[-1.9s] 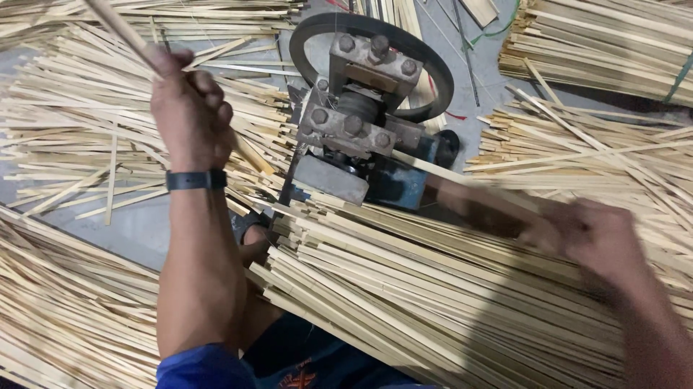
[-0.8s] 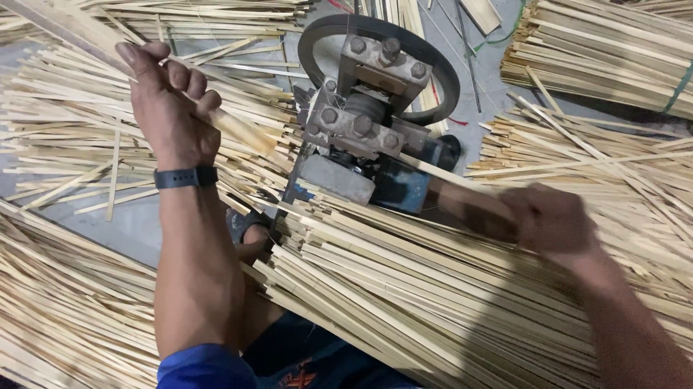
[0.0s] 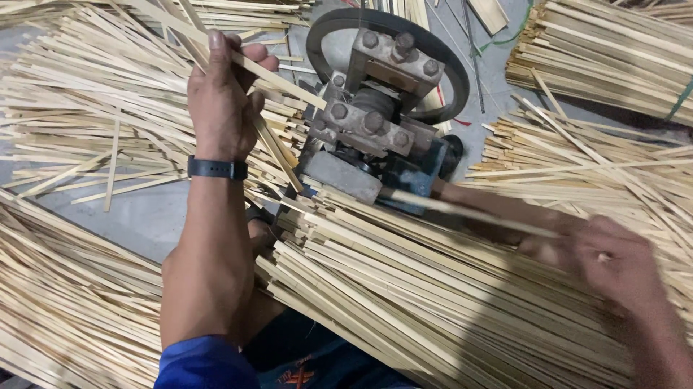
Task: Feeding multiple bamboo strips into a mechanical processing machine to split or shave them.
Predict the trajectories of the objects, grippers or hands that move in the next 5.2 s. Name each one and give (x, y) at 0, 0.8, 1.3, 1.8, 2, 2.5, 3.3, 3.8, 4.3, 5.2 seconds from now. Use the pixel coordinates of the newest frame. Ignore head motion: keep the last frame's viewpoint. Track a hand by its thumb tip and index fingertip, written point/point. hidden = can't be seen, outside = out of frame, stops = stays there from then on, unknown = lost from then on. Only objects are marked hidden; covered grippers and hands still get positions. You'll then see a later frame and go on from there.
bundle of bamboo strips: (236, 92) (239, 43) (191, 101) (239, 100) (197, 88) (231, 102) (191, 97) (233, 100) (224, 92) (216, 96)
thin bamboo strip: (509, 224) (271, 48) hidden hidden hidden hidden hidden hidden hidden hidden
thin bamboo strip: hidden (503, 200) (432, 166) (239, 55) hidden hidden hidden hidden hidden hidden
thin bamboo strip: hidden hidden hidden (495, 222) (499, 200) (404, 158) hidden hidden hidden hidden
thin bamboo strip: hidden hidden hidden hidden hidden hidden (497, 198) (396, 151) (229, 65) hidden
thin bamboo strip: hidden hidden hidden hidden hidden hidden hidden hidden (528, 211) (216, 61)
left hand: (210, 33)/(236, 44) outside/(227, 7) (177, 43)/(193, 69) (212, 30)/(235, 43) (151, 23)/(187, 36) (214, 36)/(238, 55) (140, 34)/(179, 48) (222, 31)/(235, 54) (206, 29)/(224, 34) (192, 31)/(206, 52)
right hand: (558, 246)/(551, 245) (536, 228)/(540, 217) (449, 231)/(451, 217) (522, 247)/(519, 244) (521, 213)/(518, 206) (467, 233)/(465, 217) (513, 217)/(508, 204) (486, 242)/(487, 229) (566, 226)/(562, 225) (533, 248)/(530, 240)

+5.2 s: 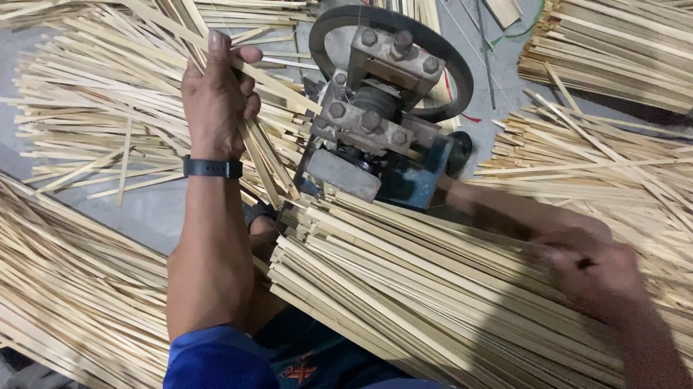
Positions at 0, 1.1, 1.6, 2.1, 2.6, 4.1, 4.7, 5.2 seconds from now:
bundle of bamboo strips: (233, 97) (248, 98) (209, 94) (241, 102) (236, 100) (222, 81) (231, 92) (131, 39)
thin bamboo strip: (520, 243) (296, 80) hidden hidden hidden hidden hidden hidden
thin bamboo strip: hidden hidden (523, 212) (429, 159) (232, 60) hidden hidden hidden
thin bamboo strip: hidden hidden (512, 228) (498, 217) (567, 207) hidden hidden hidden
left hand: (210, 34)/(223, 54) (246, 34)/(253, 58) (170, 27)/(202, 34) (234, 39)/(244, 62) (227, 32)/(243, 52) (206, 19)/(217, 32) (209, 38)/(228, 49) outside
right hand: (551, 254)/(549, 245) (504, 254)/(504, 244) (557, 245)/(559, 231) (488, 235)/(494, 217) (589, 224)/(583, 218) (506, 265)/(519, 260) (528, 263)/(529, 253) unknown

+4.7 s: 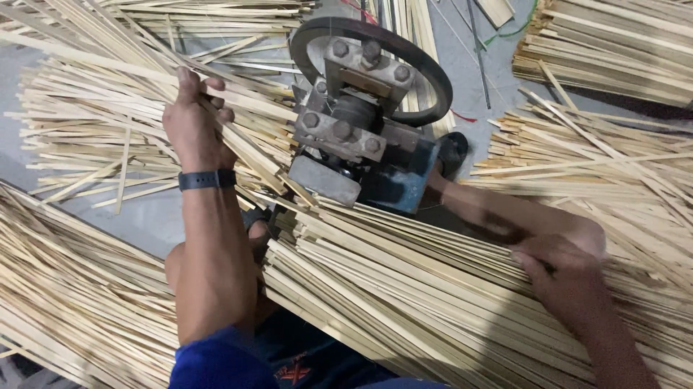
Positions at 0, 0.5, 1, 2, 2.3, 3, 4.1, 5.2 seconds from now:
bundle of bamboo strips: (206, 113) (110, 69) (169, 127) (229, 134) (186, 128) (217, 130) (220, 130) (212, 129)
thin bamboo strip: hidden hidden (525, 219) (205, 79) hidden hidden hidden hidden
thin bamboo strip: hidden hidden hidden (502, 244) (492, 204) (267, 106) hidden hidden
left hand: (178, 64)/(199, 72) (42, 20)/(69, 27) (183, 90)/(190, 108) (221, 77)/(237, 75) (158, 69)/(186, 70) (199, 66)/(218, 77) (205, 67)/(212, 76) (205, 68)/(211, 74)

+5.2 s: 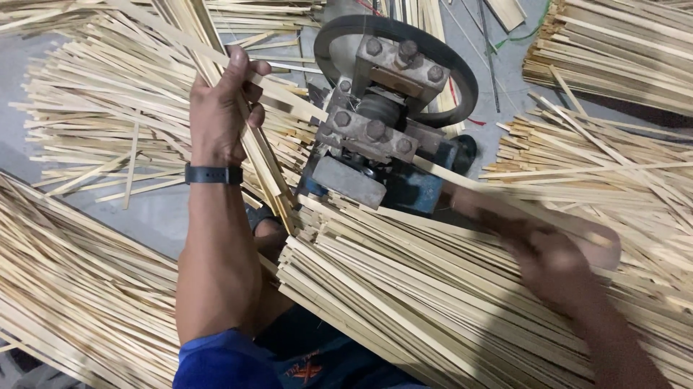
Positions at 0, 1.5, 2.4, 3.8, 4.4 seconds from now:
bundle of bamboo strips: (238, 113) (237, 111) (241, 111) (231, 107) (221, 96)
thin bamboo strip: hidden (521, 241) (319, 105) hidden hidden
thin bamboo strip: hidden hidden hidden (557, 224) (406, 155)
left hand: (237, 50)/(240, 57) (239, 53)/(239, 54) (245, 56)/(239, 52) (224, 46)/(230, 57) (226, 48)/(222, 50)
right hand: (509, 247)/(518, 234) (587, 264)/(588, 255) (529, 270)/(527, 264) (599, 238)/(597, 239) (478, 241)/(487, 239)

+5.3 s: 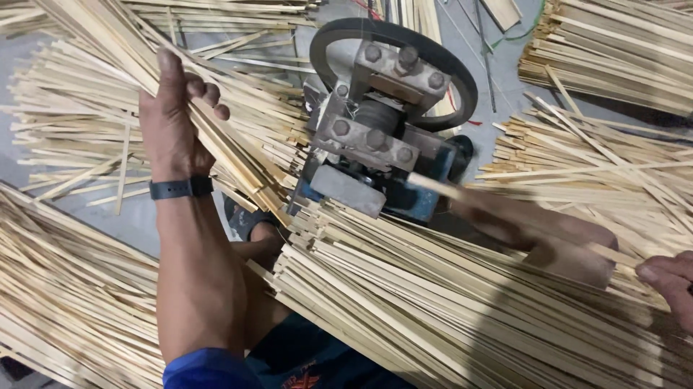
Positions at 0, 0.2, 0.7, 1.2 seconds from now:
bundle of bamboo strips: (184, 103) (203, 103) (242, 110) (206, 106)
thin bamboo strip: (552, 232) (533, 223) (324, 115) hidden
left hand: (156, 52)/(177, 61) (215, 61)/(205, 51) (249, 59)/(245, 57) (179, 43)/(200, 47)
right hand: (645, 274)/(642, 276) (596, 250)/(590, 245) (502, 251)/(506, 251) (630, 252)/(630, 244)

